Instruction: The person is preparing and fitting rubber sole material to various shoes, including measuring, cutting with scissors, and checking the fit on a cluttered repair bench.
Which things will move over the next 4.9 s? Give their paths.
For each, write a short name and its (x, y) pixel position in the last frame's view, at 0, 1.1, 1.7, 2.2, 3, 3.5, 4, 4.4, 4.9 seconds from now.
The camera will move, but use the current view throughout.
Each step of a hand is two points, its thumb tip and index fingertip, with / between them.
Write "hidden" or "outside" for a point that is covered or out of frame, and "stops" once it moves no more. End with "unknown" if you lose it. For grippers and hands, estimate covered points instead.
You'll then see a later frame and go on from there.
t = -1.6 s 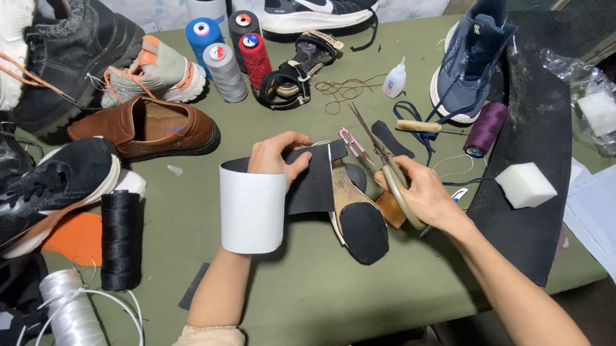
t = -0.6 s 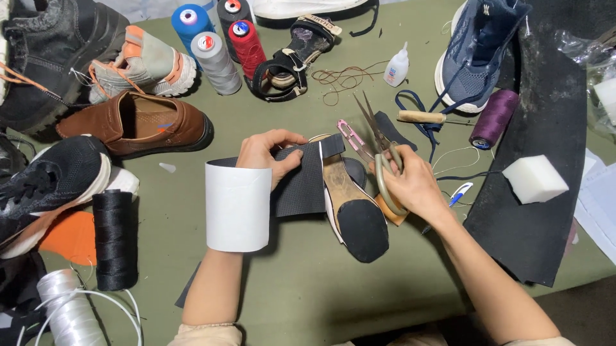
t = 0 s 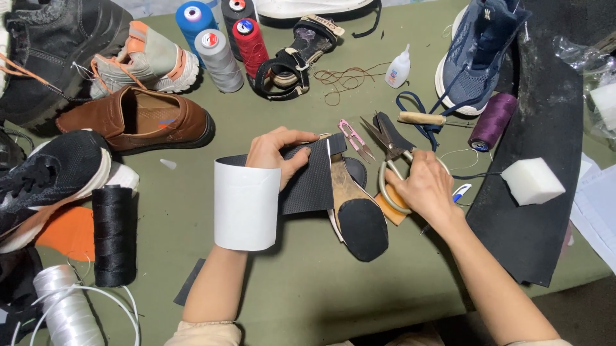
large metal scissors: (395, 156) (419, 157) stops
black rubber sheet with white backing: (270, 195) (290, 193) (292, 193) (293, 194) (289, 192) (291, 188) stops
left hand: (306, 151)/(316, 137) (319, 145)/(324, 133) (318, 144)/(324, 132) (319, 145)/(323, 133) (319, 145)/(326, 133) (326, 139)/(325, 132) stops
right hand: (387, 173)/(415, 159) (348, 136)/(344, 131) (342, 137)/(340, 130) (342, 141)/(340, 130) (338, 140)/(337, 130) (338, 138)/(337, 130) (339, 138)/(339, 132) (341, 150)/(343, 155) (339, 151)/(338, 155)

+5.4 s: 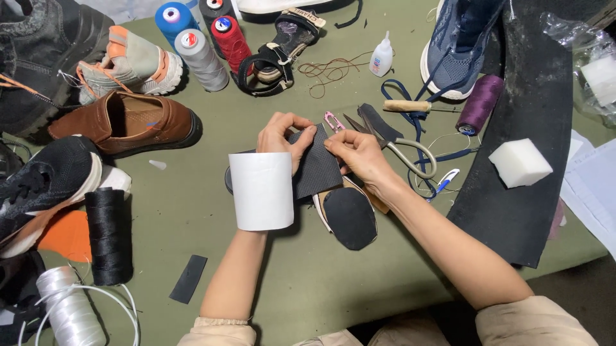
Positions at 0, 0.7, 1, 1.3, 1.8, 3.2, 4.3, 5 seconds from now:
black rubber sheet with white backing: (283, 180) (286, 179) (286, 179) (285, 181) (284, 179) (267, 180) (263, 181) (269, 175)
left hand: (314, 130)/(311, 126) (314, 129)/(312, 127) (316, 130)/(313, 128) (315, 130)/(312, 129) (314, 129)/(311, 126) (313, 154)/(310, 123) (312, 154)/(310, 125) (313, 136)/(310, 123)
right hand: (327, 143)/(326, 146) (383, 163)/(392, 160) (387, 178)/(398, 170) (383, 162)/(392, 154) (320, 138)/(329, 123) (319, 136)/(318, 123) stops

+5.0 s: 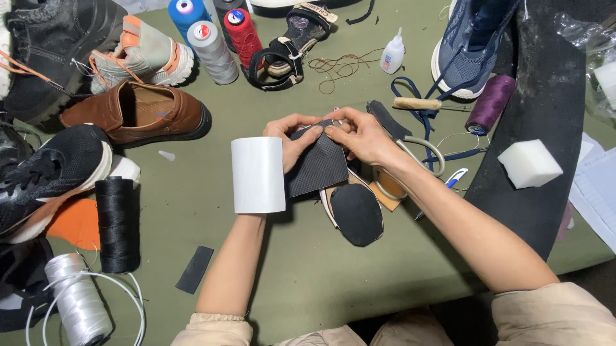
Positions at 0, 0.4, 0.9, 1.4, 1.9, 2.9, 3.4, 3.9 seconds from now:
large metal scissors: (408, 143) (408, 143) (408, 143) (408, 143) (408, 143) (408, 143) (401, 136) (382, 133)
left hand: (322, 131)/(319, 118) (322, 130)/(319, 118) (321, 129)/(319, 118) (320, 129)/(316, 118) (320, 128)/(320, 115) (327, 145)/(326, 128) stops
right hand: (328, 131)/(326, 119) (333, 124)/(334, 117) (335, 122)/(338, 122) (333, 140)/(336, 142) (332, 138)/(335, 143) (385, 166)/(399, 163) (394, 175)/(412, 155) (403, 169)/(419, 157)

